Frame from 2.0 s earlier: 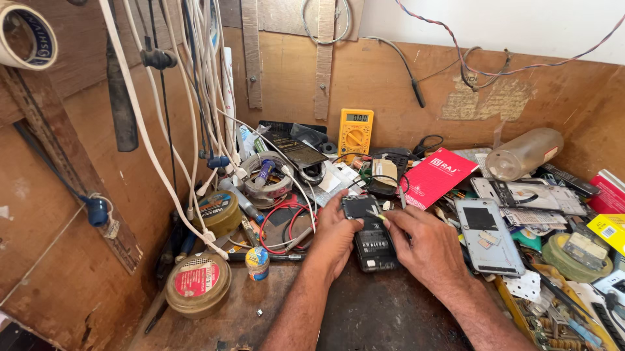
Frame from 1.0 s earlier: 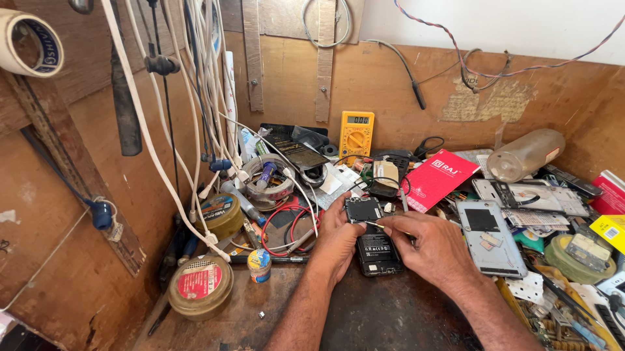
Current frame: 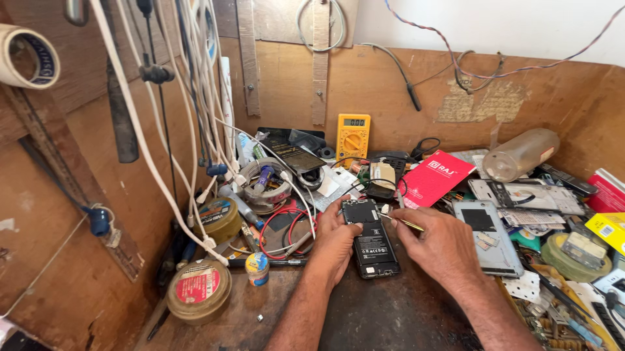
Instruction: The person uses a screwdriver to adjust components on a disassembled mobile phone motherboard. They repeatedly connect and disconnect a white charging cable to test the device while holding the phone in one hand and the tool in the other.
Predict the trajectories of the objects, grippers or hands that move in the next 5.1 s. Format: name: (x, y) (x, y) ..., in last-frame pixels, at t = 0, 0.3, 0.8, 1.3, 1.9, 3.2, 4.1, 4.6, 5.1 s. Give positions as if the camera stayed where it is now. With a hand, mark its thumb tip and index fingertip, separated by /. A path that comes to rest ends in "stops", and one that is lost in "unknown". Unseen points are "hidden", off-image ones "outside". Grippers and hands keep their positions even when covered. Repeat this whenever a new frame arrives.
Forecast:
black motherboard cover plate: (360, 212) (360, 212) (357, 210) (356, 210) (356, 208) (365, 208) (370, 214) (375, 219) (381, 219)
thin yellow screwdriver tool: (406, 223) (409, 227) (391, 223) (397, 224) (404, 225) (412, 222) (393, 213) (396, 202) (402, 207)
left hand: (360, 228)/(350, 196) (360, 227)/(350, 196) (358, 226)/(342, 195) (359, 225)/(342, 195) (359, 219)/(347, 196) (365, 222)/(357, 194) (366, 221)/(366, 198) (361, 218)/(359, 196) (367, 224)/(354, 195)
right hand: (398, 227)/(396, 218) (399, 232)/(397, 224) (394, 233)/(394, 222) (390, 228)/(393, 220) (391, 222)/(391, 214) (399, 219)/(399, 209) (394, 216)/(392, 209) (394, 209)/(393, 208) (383, 218)/(392, 210)

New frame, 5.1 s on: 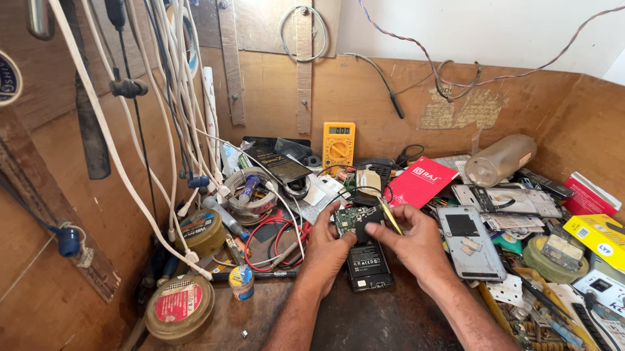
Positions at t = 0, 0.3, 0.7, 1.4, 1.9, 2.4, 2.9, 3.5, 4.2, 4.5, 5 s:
disassembled black smartphone: (364, 251) (365, 249) (365, 248) (364, 243) (364, 245) (364, 245) (362, 245) (364, 245) (361, 242) (357, 234) (340, 212)
black motherboard cover plate: (368, 227) (402, 205) (464, 209) (465, 225) stops
thin yellow screwdriver tool: (389, 214) (431, 192) (491, 192) (401, 209) (373, 211) (372, 212) (370, 218) (370, 209) (414, 192) (456, 209) (435, 256)
left hand: (355, 233)/(342, 203) (323, 205)/(350, 211) (323, 205)/(351, 211) (358, 241)/(347, 205) (359, 240)/(347, 203) (358, 240)/(346, 203) (359, 241)/(349, 205) (358, 241)/(346, 204) (355, 238)/(352, 211) (349, 232)/(342, 204) (331, 210)/(324, 190)
right hand: (370, 226)/(380, 217) (421, 198)/(423, 203) (479, 198)/(482, 204) (391, 221)/(392, 221) (364, 221)/(363, 220) (363, 221)/(362, 220) (362, 222)/(365, 219) (362, 219)/(362, 218) (417, 202)/(422, 201) (459, 218)/(464, 211) (323, 310)/(341, 309)

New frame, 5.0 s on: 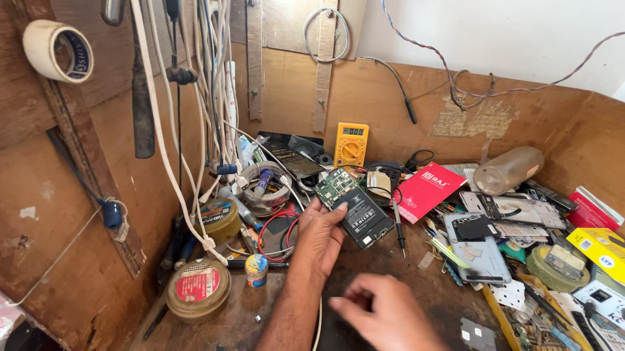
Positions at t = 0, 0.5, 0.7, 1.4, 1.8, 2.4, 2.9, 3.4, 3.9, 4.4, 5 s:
disassembled black smartphone: (353, 208) (344, 202) (336, 201) (317, 193) (321, 200) (326, 198) (330, 183) (329, 187) stops
thin yellow screwdriver tool: (449, 253) (420, 239) stops
white charging cable: (319, 320) (329, 282) (336, 295) (365, 267) (382, 267) (390, 261) (383, 266) (379, 298) (376, 300) (376, 301) (377, 290)
left hand: (345, 206)/(338, 186) (334, 201)/(328, 182) (332, 200)/(327, 186) (308, 178)/(313, 170) (313, 177)/(320, 172) (305, 165)/(332, 171) (312, 156)/(333, 164) (310, 160)/(330, 166) stops
right hand: (334, 300)/(350, 300) (334, 283)/(341, 276) (338, 266)/(353, 255) (373, 231)/(377, 213) (397, 207)/(382, 206) (406, 203)/(396, 196) (379, 206)/(375, 201) (366, 213)/(372, 204) (362, 214)/(366, 206) (362, 218)/(363, 211) (364, 214)/(354, 225)

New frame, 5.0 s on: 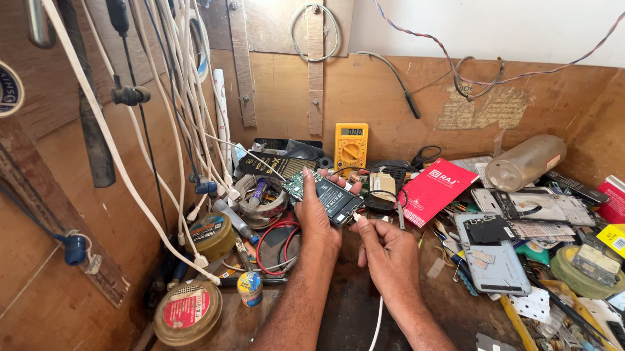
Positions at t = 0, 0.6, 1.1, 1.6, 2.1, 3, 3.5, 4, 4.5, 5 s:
disassembled black smartphone: (324, 197) (326, 195) (324, 196) (322, 202) (325, 197) (349, 192) (354, 190) (354, 193) (365, 193) (369, 191)
white charging cable: (381, 304) (382, 300) (379, 303) (373, 308) (377, 310) (382, 303) (385, 296) (385, 298) (394, 294) (400, 281)
left hand: (304, 170)/(325, 172) (307, 169)/(331, 169) (304, 170)/(329, 170) (299, 175)/(323, 177) (300, 169)/(331, 172) (347, 181)/(352, 177) (367, 196)/(352, 172) (368, 198)/(353, 177) (357, 202)/(344, 180) (359, 201)/(342, 179)
right hand: (362, 222)/(353, 233) (359, 224)/(351, 240) (358, 226)/(350, 241) (354, 225)/(355, 224) (354, 228)/(354, 227) (372, 220)/(374, 205) (378, 219)/(380, 206) (380, 218)/(381, 208) (396, 213)/(393, 206) (405, 213)/(392, 208)

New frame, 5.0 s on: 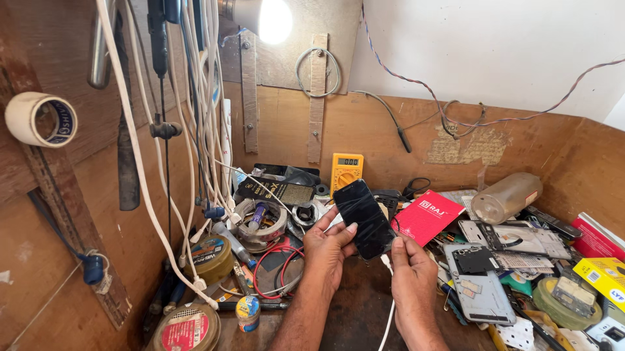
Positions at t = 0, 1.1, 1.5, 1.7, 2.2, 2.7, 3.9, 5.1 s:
disassembled black smartphone: (364, 218) (360, 216) (350, 214) (351, 213) (353, 213) (354, 213) (329, 221) (326, 222)
white charging cable: (393, 307) (384, 297) (374, 299) (376, 302) (377, 303) (378, 306) (374, 343) (368, 348)
left hand: (355, 227)/(339, 205) (349, 223)/(339, 206) (340, 219)/(330, 203) (341, 219)/(332, 202) (344, 220)/(334, 203) (346, 219)/(337, 202) (292, 208)/(338, 200) (292, 210)/(333, 200)
right hand: (398, 241)/(385, 235) (387, 246)/(383, 242) (372, 252)/(379, 252) (369, 256)/(379, 255) (371, 256)/(379, 258) (374, 255)/(382, 257) (351, 264)/(361, 257) (349, 264)/(353, 260)

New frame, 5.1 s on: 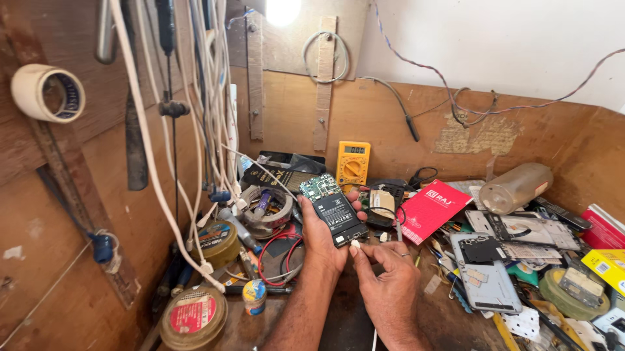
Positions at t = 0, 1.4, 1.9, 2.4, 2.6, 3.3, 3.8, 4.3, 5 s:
disassembled black smartphone: (333, 211) (357, 210) (373, 210) (371, 208) (371, 208) (367, 210) (366, 213) (364, 212) (362, 208)
white charging cable: (375, 334) (380, 288) (391, 286) (389, 286) (389, 286) (387, 288) (379, 295) (371, 301) (367, 289)
left hand: (299, 198)/(341, 188) (360, 199)/(360, 193) (354, 208)/(354, 192) (354, 207)/(352, 189) (353, 207)/(352, 189) (350, 208)/(345, 192) (348, 210)/(350, 198) (351, 213)/(348, 193) (347, 208)/(344, 188)
right hand: (357, 252)/(361, 248) (378, 239)/(384, 232) (399, 237)/(398, 232) (399, 238)/(397, 233) (399, 237)/(396, 233) (395, 238)/(393, 233) (391, 237)/(389, 238) (392, 239)/(392, 235) (389, 242)/(391, 238)

